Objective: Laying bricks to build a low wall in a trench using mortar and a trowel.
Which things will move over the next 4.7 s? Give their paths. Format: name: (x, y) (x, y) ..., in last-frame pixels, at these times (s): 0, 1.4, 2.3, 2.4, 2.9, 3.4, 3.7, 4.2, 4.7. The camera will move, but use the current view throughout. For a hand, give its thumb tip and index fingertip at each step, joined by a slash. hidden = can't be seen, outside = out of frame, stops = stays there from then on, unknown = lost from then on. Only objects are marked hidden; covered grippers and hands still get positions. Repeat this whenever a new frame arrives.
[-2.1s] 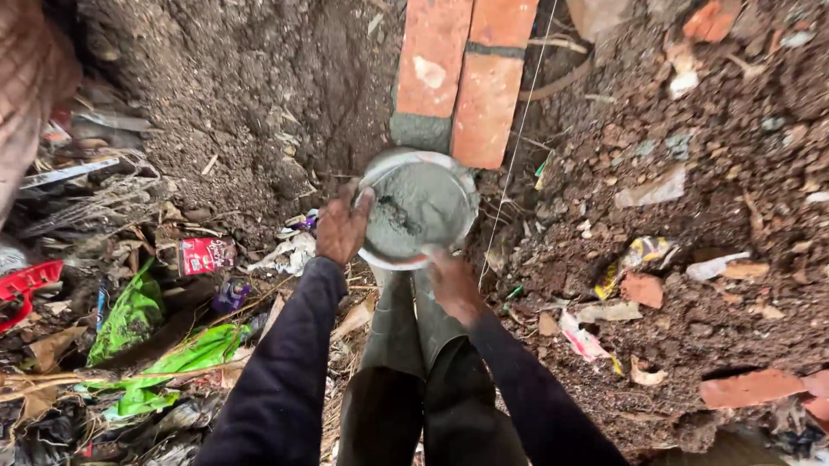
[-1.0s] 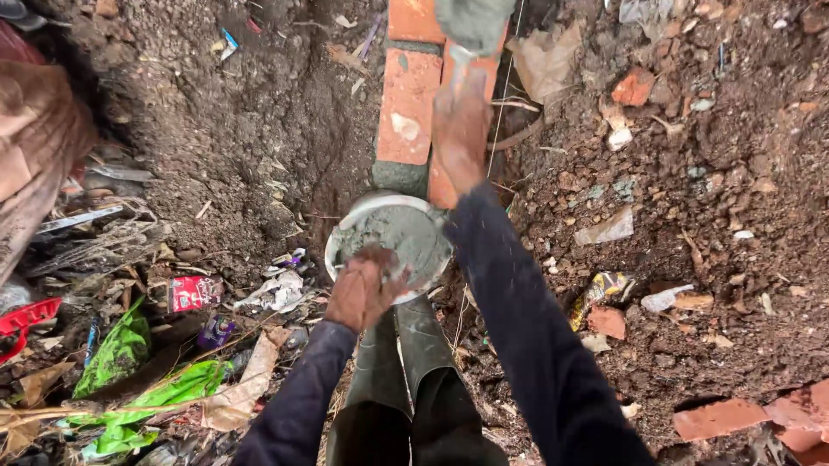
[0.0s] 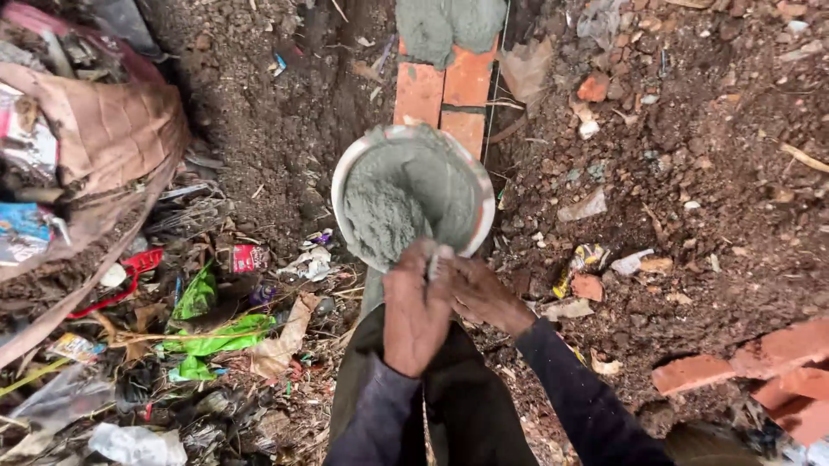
white mortar bucket: (413, 198) (402, 79) (448, 119) (449, 106) (370, 130) (350, 104) (349, 103) (352, 97) (339, 81)
trowel with orange and grey handle: (417, 236) (471, 128) (456, 127) (449, 127) (439, 129) (465, 103) (460, 131) (413, 136) outside
left hand: (443, 261)/(439, 255) (420, 149)/(421, 150) (405, 101)/(389, 96) (414, 109)/(409, 104) (342, 151)/(337, 170) (323, 125)/(322, 149) (338, 114)/(328, 143) (334, 105)/(328, 135) (326, 96)/(319, 127)
right hand: (438, 278)/(433, 269) (486, 166)/(486, 155) (457, 144)/(464, 142) (453, 148)/(457, 142) (464, 175)/(449, 173) (452, 145)/(462, 139) (472, 174)/(478, 165) (435, 156)/(436, 173) (437, 33)/(460, 17)

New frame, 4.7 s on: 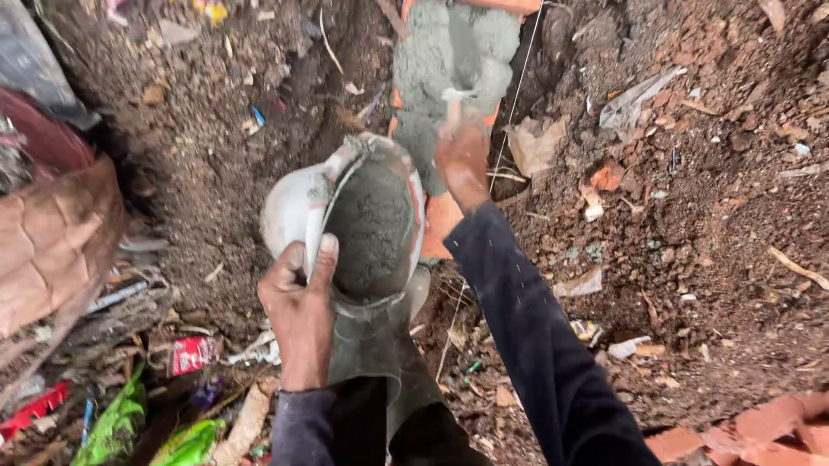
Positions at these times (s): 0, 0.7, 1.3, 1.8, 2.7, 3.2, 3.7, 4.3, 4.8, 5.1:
white mortar bucket: (347, 223) (370, 245) (351, 232) (353, 262) (344, 269) (357, 281) (361, 299) (341, 275) (359, 271) (359, 275)
trowel with orange and grey handle: (459, 84) (412, 302) (490, 153) (458, 262) (481, 255) (473, 301) (373, 327) (460, 259) (466, 277) (428, 267)
left hand: (330, 243)/(320, 281) (346, 259)/(340, 283) (329, 256)/(317, 293) (345, 270)/(320, 302) (315, 291)/(302, 325) (334, 298)/(317, 328) (348, 306)/(327, 335) (299, 296)/(299, 319) (314, 289)/(309, 312) (347, 291)/(329, 318)
right hand: (441, 133)/(466, 117) (443, 345)/(434, 339) (468, 192)/(484, 189) (470, 309)/(473, 295) (457, 304)/(459, 295) (451, 338)/(457, 332) (392, 357)/(400, 351) (437, 309)/(436, 309) (442, 319)/(453, 303) (441, 316)/(441, 302)

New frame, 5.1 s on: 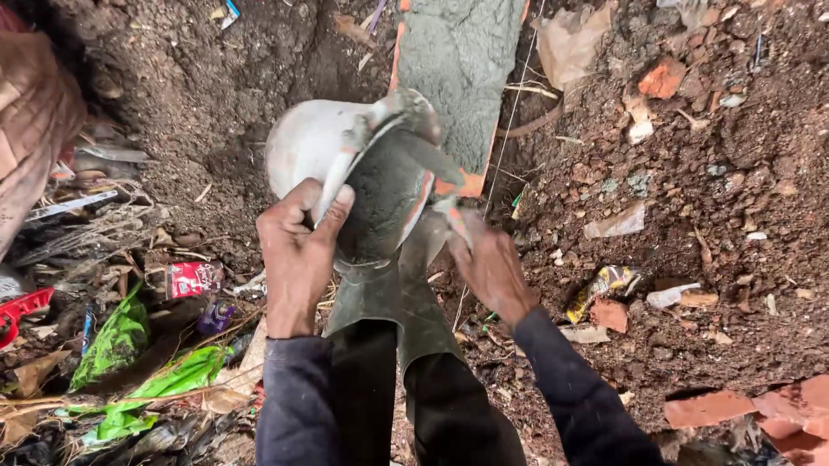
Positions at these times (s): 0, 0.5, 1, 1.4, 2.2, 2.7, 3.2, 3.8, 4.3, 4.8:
white mortar bucket: (360, 175) (369, 165) (357, 144) (382, 138) (375, 93) (361, 88) (349, 78) (358, 82) (341, 86) (330, 69)
trowel with orange and grey handle: (444, 184) (397, 232) (475, 63) (457, 170) (532, 88) (547, 50) outside (501, 146) (518, 115) (487, 167)
left hand: (345, 192)/(327, 222) (334, 174)/(320, 210) (323, 164)/(320, 198) (362, 156)/(354, 184) (327, 121)/(326, 159) (318, 110)/(316, 146) (312, 109)/(304, 157) (296, 120)/(297, 159) (274, 125)/(276, 166) (272, 111)/(274, 151)
right hand: (455, 238)/(457, 223) (429, 273)/(418, 253) (465, 122)/(473, 125) (473, 215)/(479, 195) (534, 166)/(524, 146) (533, 83)/(530, 80) outside/(570, 5) (518, 171)/(500, 176) (538, 137)/(509, 142) (494, 173)/(479, 181)

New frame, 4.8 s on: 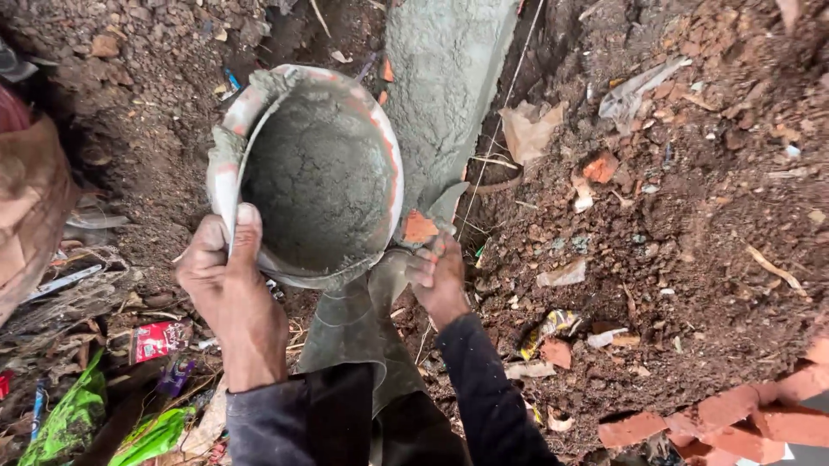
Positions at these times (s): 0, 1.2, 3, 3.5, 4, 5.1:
white mortar bucket: (307, 175) (304, 191) hidden (732, 298) stops
trowel with orange and grey handle: (440, 223) (410, 185) (742, 339) stops
left hand: (251, 213)/(252, 249) (261, 213)/(258, 247) (438, 277)/(439, 266) (422, 313)/(408, 296) (558, 267)/(612, 140) (444, 75)/outside
right hand: (449, 238)/(436, 246) (408, 195)/(406, 203) unknown

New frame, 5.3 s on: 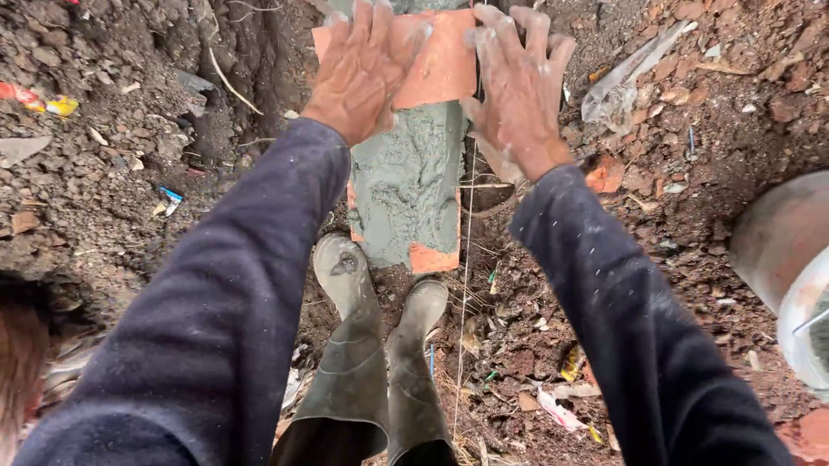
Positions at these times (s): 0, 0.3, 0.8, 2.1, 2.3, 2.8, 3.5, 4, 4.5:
smooth red brick: (395, 61) (402, 61) (395, 56) (395, 109) stops
rough chipped red brick: hidden hidden hidden outside outside outside (437, 394) (378, 195) (396, 196)
left hand: (384, 117)/(422, 19) (390, 96)/(421, 37) (386, 101)/(417, 35) (530, 189)/(521, 140) (406, 303)/(394, 277) (521, 424)/(527, 385) (395, 396)/(392, 359) (345, 215)/(330, 184) (359, 225)/(401, 192)
right hand: (464, 108)/(468, 50) (444, 147)/(447, 93) (435, 153)/(450, 93) outside outside outside (473, 445)/(489, 357) (441, 223)/(423, 157) (426, 270)/(433, 214)

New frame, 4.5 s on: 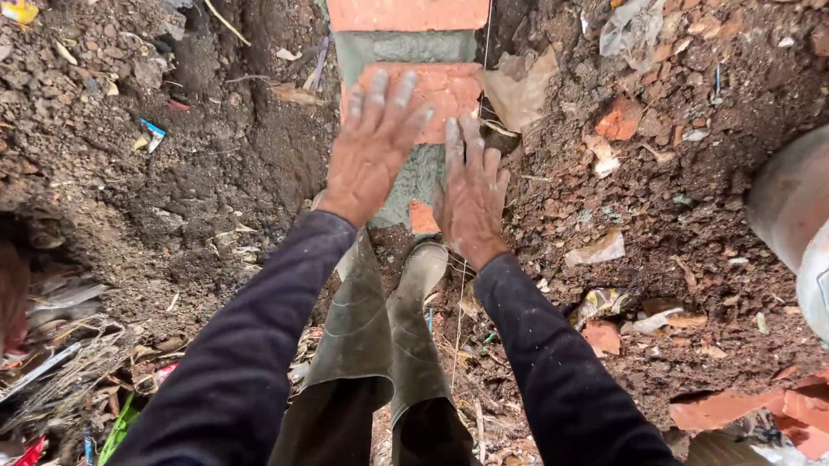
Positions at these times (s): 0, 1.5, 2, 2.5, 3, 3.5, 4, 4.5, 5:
rough chipped red brick: (412, 102) (420, 81) (414, 80) (414, 79) (424, 80) (367, 88) stops
orange-red brick: (725, 408) (725, 408) (725, 408) (725, 408) (725, 408) (725, 408) (738, 415) (542, 377) (361, 159)
left hand: (368, 136)/(419, 95) (387, 120)/(429, 79) (390, 126)/(423, 76) (404, 161)/(418, 86) (402, 161)/(426, 88) (395, 108)/(367, 63) (365, 267)/(349, 257) (444, 312)/(441, 300) (331, 178)/(314, 146)
right hand: (441, 190)/(455, 122) (496, 166)/(499, 147) (471, 162)/(464, 118) (453, 160)/(456, 150) (484, 227)/(496, 194) outside (728, 448)/(740, 422) (566, 458)/(601, 413) (414, 194)/(396, 163)

